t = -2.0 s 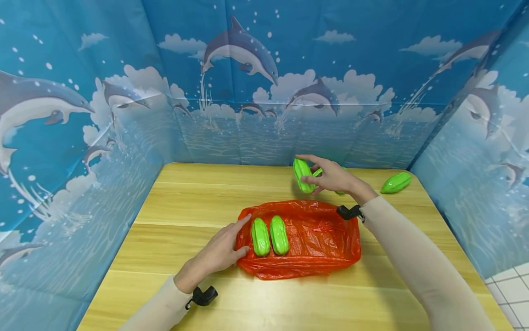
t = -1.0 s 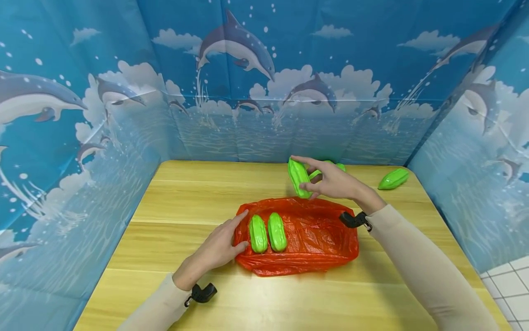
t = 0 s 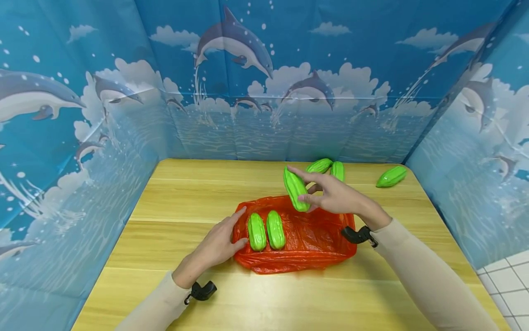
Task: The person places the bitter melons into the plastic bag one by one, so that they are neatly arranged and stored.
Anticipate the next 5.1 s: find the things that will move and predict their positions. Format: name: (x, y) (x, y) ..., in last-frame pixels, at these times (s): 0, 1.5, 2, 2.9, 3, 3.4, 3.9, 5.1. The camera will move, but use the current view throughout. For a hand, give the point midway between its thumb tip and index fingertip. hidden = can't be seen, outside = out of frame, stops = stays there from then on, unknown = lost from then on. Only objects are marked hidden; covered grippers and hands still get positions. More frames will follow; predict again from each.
green bitter melon: (297, 189) (298, 214) (297, 219) (297, 225) (297, 225) (297, 226) (294, 228) (293, 230)
right hand: (301, 183) (301, 208) (300, 213) (299, 218) stops

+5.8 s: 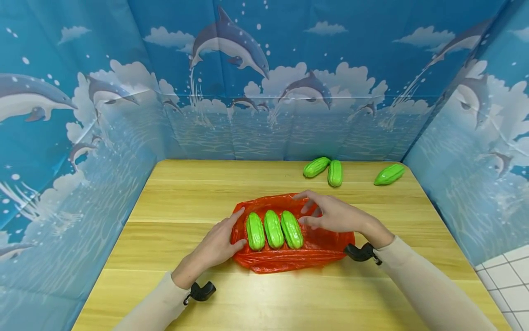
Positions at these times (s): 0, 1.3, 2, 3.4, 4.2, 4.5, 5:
right hand: (305, 210) (323, 184) (342, 167) (341, 163) (342, 167) (344, 168) (348, 170)

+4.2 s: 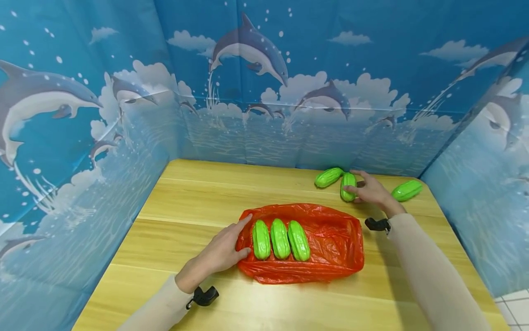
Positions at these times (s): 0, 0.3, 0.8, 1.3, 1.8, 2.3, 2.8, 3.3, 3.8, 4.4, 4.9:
green bitter melon: (349, 187) (351, 189) (355, 191) (357, 192) (356, 196) (357, 198) (358, 197) (360, 195) (362, 193) (356, 192) (343, 197)
right hand: (357, 178) (359, 180) (363, 182) (364, 184) (364, 187) (365, 189) (366, 189) (367, 186) (368, 184) (363, 184) (349, 190)

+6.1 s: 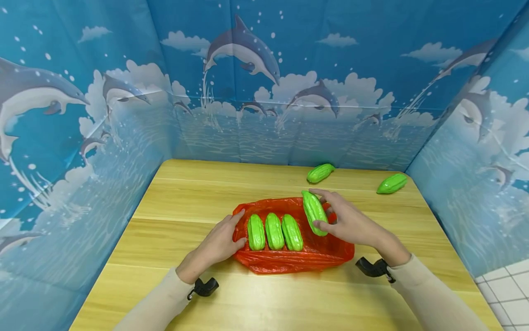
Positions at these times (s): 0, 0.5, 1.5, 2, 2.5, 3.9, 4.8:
green bitter melon: (315, 213) (313, 220) (312, 229) (312, 229) (311, 230) (310, 234) (310, 234)
right hand: (319, 206) (317, 215) (315, 221) (314, 222) (314, 224) (317, 223) (322, 206)

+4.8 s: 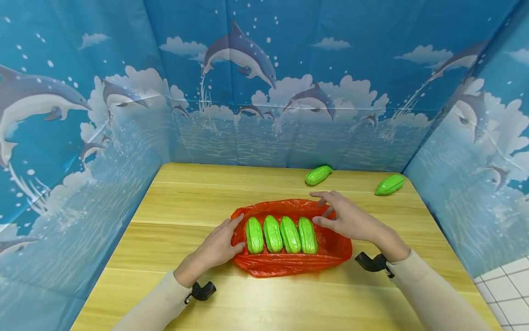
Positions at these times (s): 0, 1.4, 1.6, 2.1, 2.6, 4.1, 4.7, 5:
green bitter melon: (318, 176) (318, 176) (318, 176) (318, 176) (317, 177) (328, 187) stops
right hand: (319, 207) (333, 176) (333, 175) (327, 176) (325, 178) (332, 181) stops

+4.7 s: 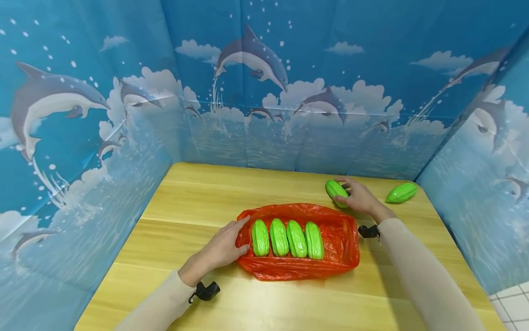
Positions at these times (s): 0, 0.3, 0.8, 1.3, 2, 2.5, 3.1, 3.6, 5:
green bitter melon: (337, 193) (339, 193) (338, 192) (341, 191) (339, 189) (338, 190) (333, 192) (330, 193) (318, 209)
right hand: (342, 188) (342, 188) (343, 187) (345, 186) (343, 185) (342, 187) (337, 188) (334, 190) (321, 201)

